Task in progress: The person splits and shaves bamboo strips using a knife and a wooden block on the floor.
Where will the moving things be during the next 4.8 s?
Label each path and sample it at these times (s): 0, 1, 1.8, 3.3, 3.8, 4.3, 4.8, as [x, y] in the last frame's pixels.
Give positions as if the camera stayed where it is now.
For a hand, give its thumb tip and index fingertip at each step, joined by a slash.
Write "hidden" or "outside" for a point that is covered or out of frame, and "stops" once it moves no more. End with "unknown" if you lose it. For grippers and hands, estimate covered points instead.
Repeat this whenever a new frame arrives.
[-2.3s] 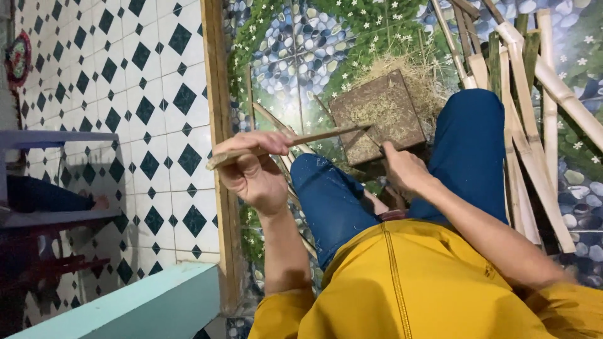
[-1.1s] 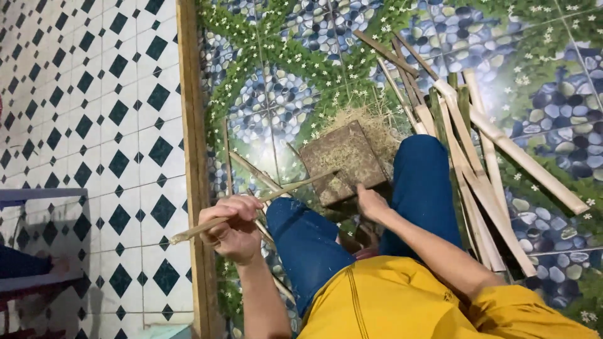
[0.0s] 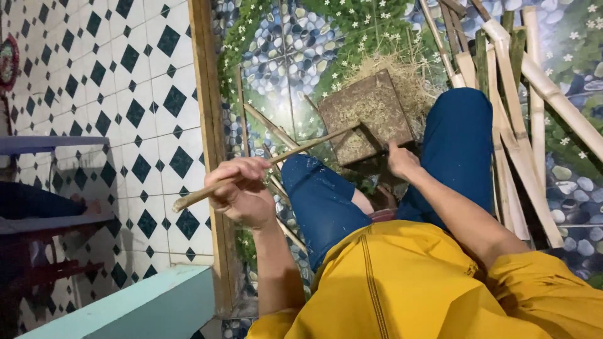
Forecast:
flat bamboo strip: [275, 160] [274, 161] [275, 160] [273, 160] [271, 161] [266, 151] [270, 151]
dark-bladed knife: [377, 139] [331, 141] [365, 136] [360, 137] [362, 136] [354, 143] [370, 142]
left hand: [218, 188]/[236, 173] [227, 170]/[237, 168] [226, 173]/[238, 168] [216, 170]/[240, 167] [217, 170]/[241, 166] [188, 190]/[209, 152] [214, 185]/[233, 167]
right hand: [392, 163]/[393, 153] [355, 168]/[354, 163] [380, 160]/[380, 152] [368, 162]/[366, 156] [377, 158]/[378, 154] [358, 163]/[363, 159] [380, 154]/[382, 157]

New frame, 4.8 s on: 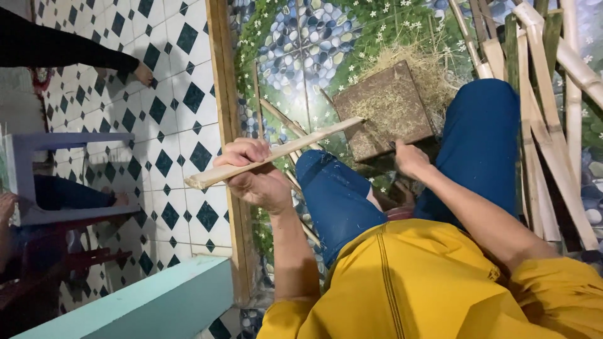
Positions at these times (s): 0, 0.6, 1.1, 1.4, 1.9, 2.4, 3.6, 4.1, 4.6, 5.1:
flat bamboo strip: [281, 151] [282, 149] [285, 146] [286, 146] [286, 148] [291, 149] [293, 149] [290, 151] stops
dark-bladed knife: [386, 137] [381, 136] [377, 134] [348, 133] [334, 135] [326, 154] [346, 146] [375, 132] stops
left hand: [225, 185]/[245, 166] [248, 163]/[251, 162] [252, 153]/[257, 156] [245, 151]/[250, 151] [253, 148]/[249, 153] [255, 160]/[222, 160] [241, 170]/[210, 169] [220, 179]/[190, 177] [216, 178]/[183, 180] [211, 178]/[178, 180]
right hand: [398, 150]/[399, 152] [395, 149]/[398, 156] [384, 163]/[389, 151] [361, 161]/[363, 151] [354, 165]/[350, 152] [334, 181]/[331, 165] [365, 172]/[351, 157] [388, 149]/[388, 145] [390, 158]/[391, 149] [385, 155]/[388, 147]

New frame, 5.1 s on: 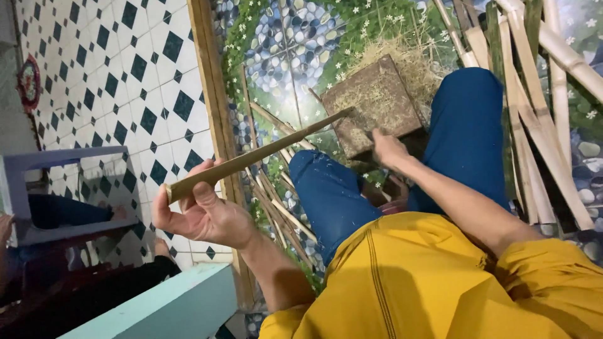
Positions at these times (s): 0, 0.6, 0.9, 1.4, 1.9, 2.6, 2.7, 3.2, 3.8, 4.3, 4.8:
flat bamboo strip: [267, 151] [263, 161] [258, 163] [266, 162] [257, 165] [256, 157] [255, 156] [233, 154] [227, 154] [241, 157] [263, 169]
dark-bladed knife: [365, 127] [376, 132] [379, 131] [330, 146] [341, 129] [369, 140] [370, 137] [354, 125] [276, 138] [303, 139] [324, 149]
left hand: [192, 185]/[157, 189] [215, 160]/[192, 153] [188, 187]/[192, 152] [209, 189]/[238, 160] [224, 177]/[249, 162] [271, 141]/[284, 138] [272, 141]/[283, 135] [163, 155]/[152, 132] [187, 152]/[172, 136] [191, 165]/[186, 154] [202, 197]/[202, 199]
right hand: [374, 151]/[376, 143] [389, 154]/[392, 150] [390, 151]/[393, 149] [343, 165]/[337, 149] [366, 158]/[365, 149] [385, 152]/[387, 154] [389, 163]/[388, 154] [366, 149]/[370, 144] [320, 166]/[301, 152] [337, 161]/[322, 142] [355, 165]/[346, 153]

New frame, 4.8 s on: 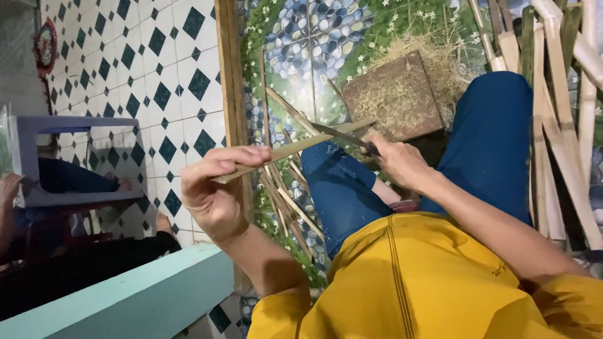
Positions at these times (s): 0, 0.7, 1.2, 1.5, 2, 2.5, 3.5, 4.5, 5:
flat bamboo strip: [294, 148] [296, 156] [290, 154] [277, 143] [278, 143] [280, 120] [248, 132] [259, 120] [273, 121]
dark-bladed knife: [347, 137] [376, 139] [388, 135] [376, 137] [376, 127] [389, 129] [308, 108] [268, 112] [264, 119]
left hand: [229, 170]/[229, 172] [225, 192]/[223, 194] [210, 187]/[204, 193] [187, 167]/[172, 165] [192, 168]/[175, 162] [302, 123]/[305, 115] [221, 129]/[161, 130] [214, 114]/[201, 108] [214, 117]/[199, 110]
right hand: [377, 157]/[369, 144] [398, 164]/[393, 154] [402, 154]/[402, 145] [381, 155]/[387, 151] [396, 150]/[394, 146] [402, 143]/[406, 149] [336, 140]/[331, 118] [310, 160]/[299, 124] [299, 167]/[291, 137]

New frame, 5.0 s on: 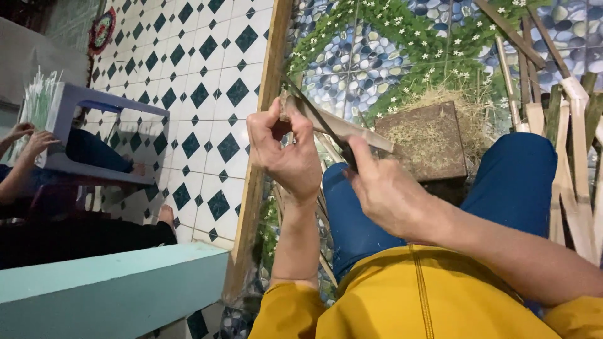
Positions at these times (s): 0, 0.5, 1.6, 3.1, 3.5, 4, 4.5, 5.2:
flat bamboo strip: [337, 127] [327, 123] [335, 124] [330, 132] [330, 136] [332, 139] [330, 145] [326, 146]
dark-bladed knife: [325, 125] [328, 113] [333, 117] [365, 150] [384, 159] [401, 159] [404, 169] [412, 170]
left hand: [286, 113]/[278, 103] [286, 113]/[283, 95] [296, 117]/[290, 100] [266, 131]/[253, 127] [261, 135]/[245, 132] [257, 138]/[250, 130] [252, 145]/[251, 143] [239, 151]/[235, 145]
right hand: [348, 174]/[344, 147] [367, 161]/[354, 133] [369, 168]/[359, 137] [375, 183]/[375, 162] [391, 186]/[392, 166] [407, 186]/[412, 175] [411, 186]/[410, 186] [424, 193]/[424, 187]

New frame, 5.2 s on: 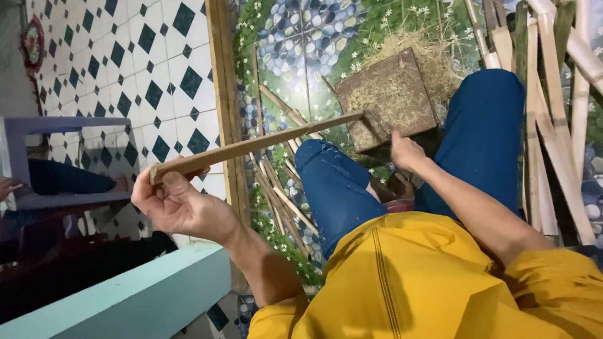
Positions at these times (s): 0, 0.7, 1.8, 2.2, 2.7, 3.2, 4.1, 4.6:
flat bamboo strip: [262, 142] [259, 141] [259, 141] [256, 142] [263, 141] [290, 134] [287, 137] [291, 144]
dark-bladed knife: [381, 129] [369, 125] [372, 117] [378, 118] [334, 144] [351, 112] [339, 128] [339, 119]
left hand: [159, 176]/[153, 170] [159, 183]/[146, 178] [169, 175]/[151, 180] [156, 165]/[147, 154] [196, 141]/[161, 140] [215, 143]/[200, 128] [214, 143]/[179, 136] [218, 150]/[189, 147]
right hand: [396, 151]/[396, 144] [376, 150]/[378, 146] [379, 135]/[381, 133] [386, 145]/[391, 139] [348, 170]/[343, 151] [364, 150]/[365, 133] [363, 155]/[359, 140] [373, 158]/[369, 134]

